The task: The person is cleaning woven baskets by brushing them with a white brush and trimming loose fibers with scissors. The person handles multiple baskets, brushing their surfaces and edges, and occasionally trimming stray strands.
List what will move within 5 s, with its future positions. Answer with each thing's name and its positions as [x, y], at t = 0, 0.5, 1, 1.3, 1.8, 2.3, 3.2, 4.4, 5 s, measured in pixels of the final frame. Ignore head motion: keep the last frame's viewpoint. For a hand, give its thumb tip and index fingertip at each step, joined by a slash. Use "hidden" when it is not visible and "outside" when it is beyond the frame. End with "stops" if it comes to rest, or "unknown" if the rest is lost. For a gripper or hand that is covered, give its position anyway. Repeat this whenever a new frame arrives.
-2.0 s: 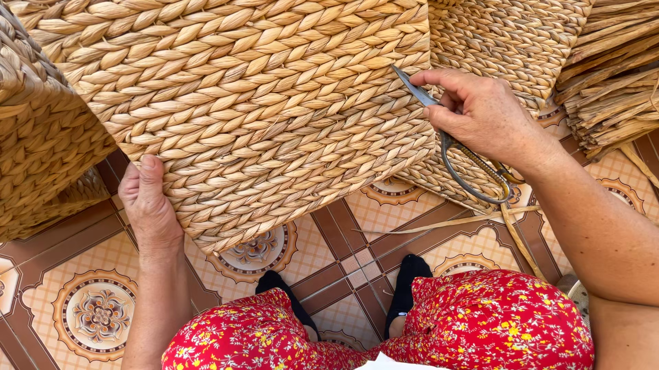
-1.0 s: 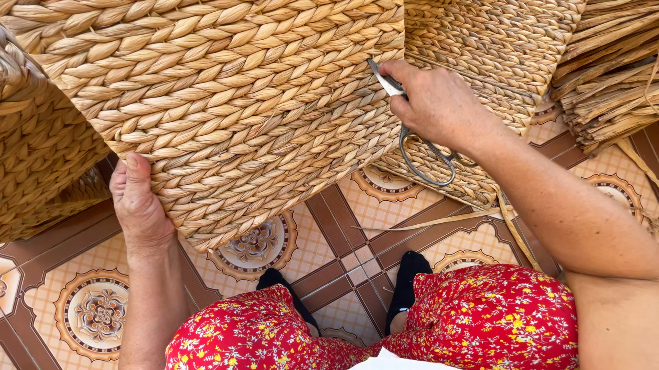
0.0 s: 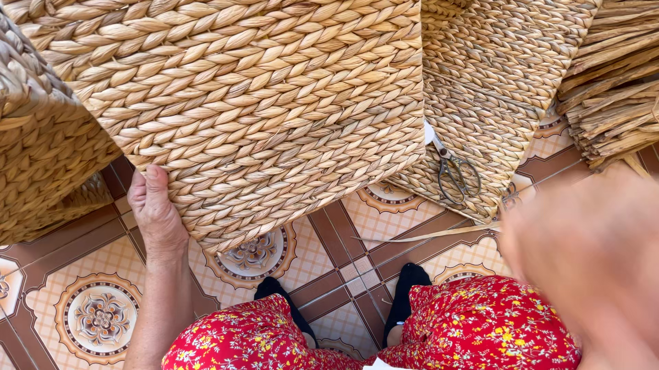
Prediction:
flat woven basket panel: [257, 108] [256, 109] [251, 92] [245, 81] [243, 60] [453, 86] [513, 135] [446, 108] [320, 108]
white oval brush: [427, 132] [427, 132] [427, 132] [428, 110] [428, 84] [490, 109] [629, 165] [609, 174] [455, 113]
left hand: [152, 167]/[163, 151] [153, 172]/[166, 154] [160, 165]/[170, 148] [162, 166]/[168, 148] [187, 170]/[188, 145] [419, 253]/[420, 155] [413, 150]/[394, 117] [331, 81]/[337, 82] [205, 110]/[215, 108]
right hand: [524, 294]/[476, 286] [416, 226]/[392, 212] [474, 263]/[450, 277] [399, 130]/[405, 105] [445, 67]/[434, 74] [503, 48]/[466, 39] [640, 143]/[611, 129] [568, 162]/[564, 121] [426, 114]/[450, 64]

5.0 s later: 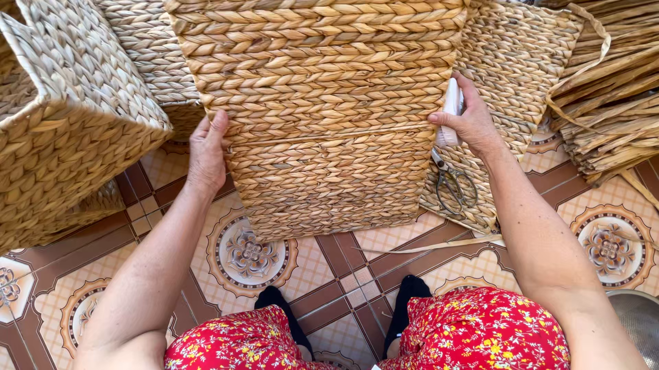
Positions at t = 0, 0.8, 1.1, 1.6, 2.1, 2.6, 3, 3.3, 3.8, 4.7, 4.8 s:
flat woven basket panel: [327, 113] [324, 128] [324, 127] [324, 127] [323, 130] [325, 131] [328, 128] [328, 127] [322, 113] stops
metal scissors: [448, 180] [448, 180] [426, 196] [443, 155] [297, 148] [321, 123] [401, 107] [422, 123] [453, 206] [438, 215] [438, 215]
white oval brush: [450, 113] [455, 174] [455, 174] [455, 174] [455, 174] [455, 174] [455, 174] [455, 174] [455, 174] [465, 159] [477, 152]
left hand: [219, 114]/[228, 112] [214, 108]/[210, 105] [220, 101]/[201, 99] [315, 118]/[313, 113] [360, 103]/[355, 99] [359, 103]/[358, 98] [359, 102]/[363, 92] [359, 104]/[364, 92] [383, 112]/[381, 105] outside outside
right hand: [429, 120]/[452, 72] [433, 163]/[437, 151] [430, 167]/[445, 158] [482, 122]/[482, 116] [425, 99]/[425, 99] [424, 97]/[421, 95] [419, 93]/[414, 90] [460, 102]/[458, 89] [447, 185]/[450, 184] [482, 165]/[503, 147] [495, 151]/[518, 138]

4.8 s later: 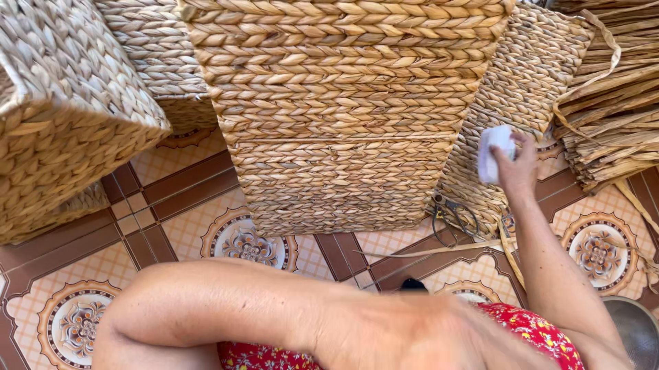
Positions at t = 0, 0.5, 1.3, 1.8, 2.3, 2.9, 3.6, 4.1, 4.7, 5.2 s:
flat woven basket panel: [342, 113] [329, 106] [343, 100] [339, 104] [330, 102] [336, 105] [346, 111] [347, 113] [333, 111] [332, 112]
white oval brush: [495, 154] [338, 44] outside outside outside outside [295, 48] [280, 94] [364, 92] [446, 94]
left hand: outside [173, 21]/outside [200, 43]/[216, 42] [205, 45]/[220, 42] [204, 47]/[215, 49] [205, 53]/[223, 44] [205, 54]/[224, 49] [210, 56]/[230, 49] [210, 50]/[226, 39] [204, 49]/[221, 38]
right hand: [493, 147]/[516, 134] [325, 91]/[368, 19] [216, 15]/outside outside outside outside [316, 71]/[348, 5] [302, 115]/[327, 51] [358, 105]/[402, 51] [442, 80]/[493, 43]

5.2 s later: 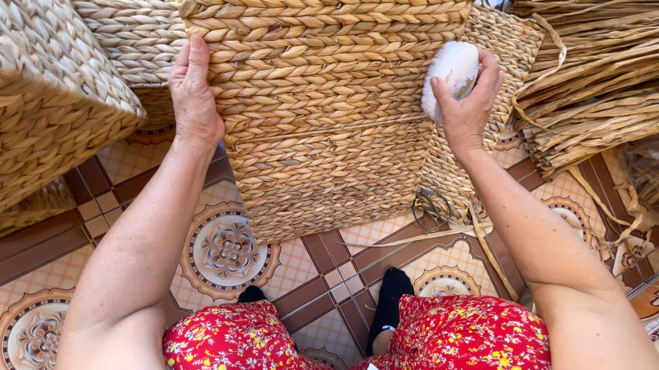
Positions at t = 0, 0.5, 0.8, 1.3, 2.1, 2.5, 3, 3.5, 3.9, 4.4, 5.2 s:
flat woven basket panel: [324, 111] [321, 100] [320, 94] [319, 94] [324, 99] [333, 101] [335, 104] [346, 105] [342, 110] [338, 116] [317, 121]
white oval brush: [451, 78] [440, 24] outside outside outside outside outside [227, 65] [346, 60] [355, 97] [437, 85]
left hand: [197, 44]/[214, 34] [197, 42]/[215, 35] [200, 40]/[216, 34] [199, 38]/[214, 32] [195, 40]/[212, 37] [195, 43]/[211, 37] [192, 46]/[214, 39] [192, 50]/[209, 42] [190, 49]/[212, 35] [193, 55]/[217, 39] [186, 55]/[204, 48]
right hand: [428, 84]/[475, 51] [422, 45]/outside [409, 14]/outside outside outside outside [352, 12]/outside [236, 109]/[242, 35] [326, 95]/[362, 43] [338, 120]/[363, 71] [409, 105]/[453, 69]

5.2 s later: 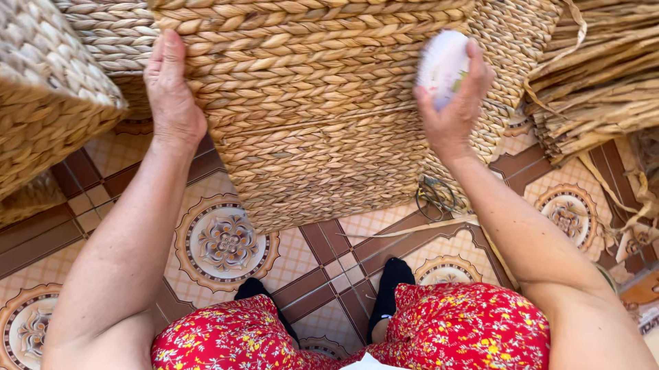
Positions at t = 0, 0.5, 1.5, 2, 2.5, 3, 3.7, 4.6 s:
flat woven basket panel: [314, 108] [318, 110] [365, 94] [338, 87] [333, 93] [325, 99] [309, 99] [304, 96]
metal scissors: [432, 194] [432, 194] [432, 194] [432, 194] [432, 194] [432, 194] [432, 194] [422, 185]
white oval brush: [444, 67] [464, 58] [228, 88] [316, 59] [396, 61] [402, 64] [445, 172] [469, 173]
left hand: [169, 35]/[188, 27] [169, 38]/[189, 25] [219, 45]/[251, 56] [181, 23]/[218, 13] [182, 24]/[214, 13] [202, 57]/[225, 47] [157, 44]/[181, 27] [318, 100]/[313, 86]
right hand: [412, 89]/[462, 49] [429, 77]/[487, 38] [261, 131]/[276, 66] [326, 96]/[366, 40] [392, 80]/[439, 37] [389, 84]/[429, 37] [440, 173]/[451, 153] [432, 198]/[439, 174]

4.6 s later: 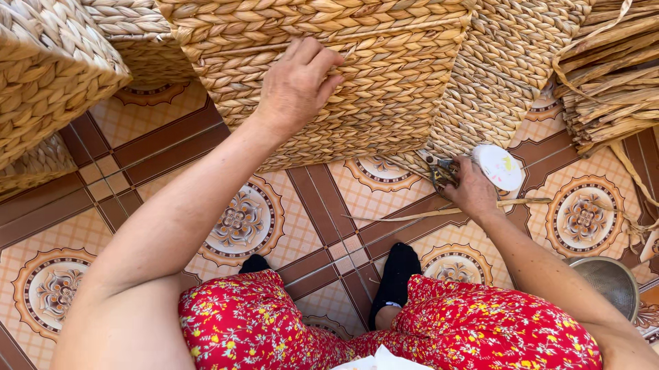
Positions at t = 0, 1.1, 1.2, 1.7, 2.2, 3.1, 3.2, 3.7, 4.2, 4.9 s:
flat woven basket panel: [324, 72] [325, 75] [324, 77] [328, 79] [325, 80] [330, 74] [331, 75] [334, 79] [332, 85] [335, 92]
metal scissors: [443, 172] [406, 87] [394, 81] [395, 85] [406, 99] [341, 96] [340, 97] [324, 95] [378, 119] [428, 119]
left hand: [339, 76]/[335, 60] [337, 47]/[330, 47] [337, 47]/[331, 48] [342, 36]/[334, 40] [272, 129]/[260, 131] [301, 70]/[292, 64] [298, 71]/[291, 67] [299, 70]/[292, 71] [200, 66]/[197, 71] [203, 56]/[223, 56]
right hand: [449, 187]/[459, 163] [427, 117]/[436, 71] [422, 113]/[429, 68] [419, 109]/[420, 72] [437, 113]/[448, 81] [386, 117]/[386, 79] [384, 115]/[383, 78] [367, 114]/[358, 82] [420, 137]/[429, 107] [455, 96]/[452, 92]

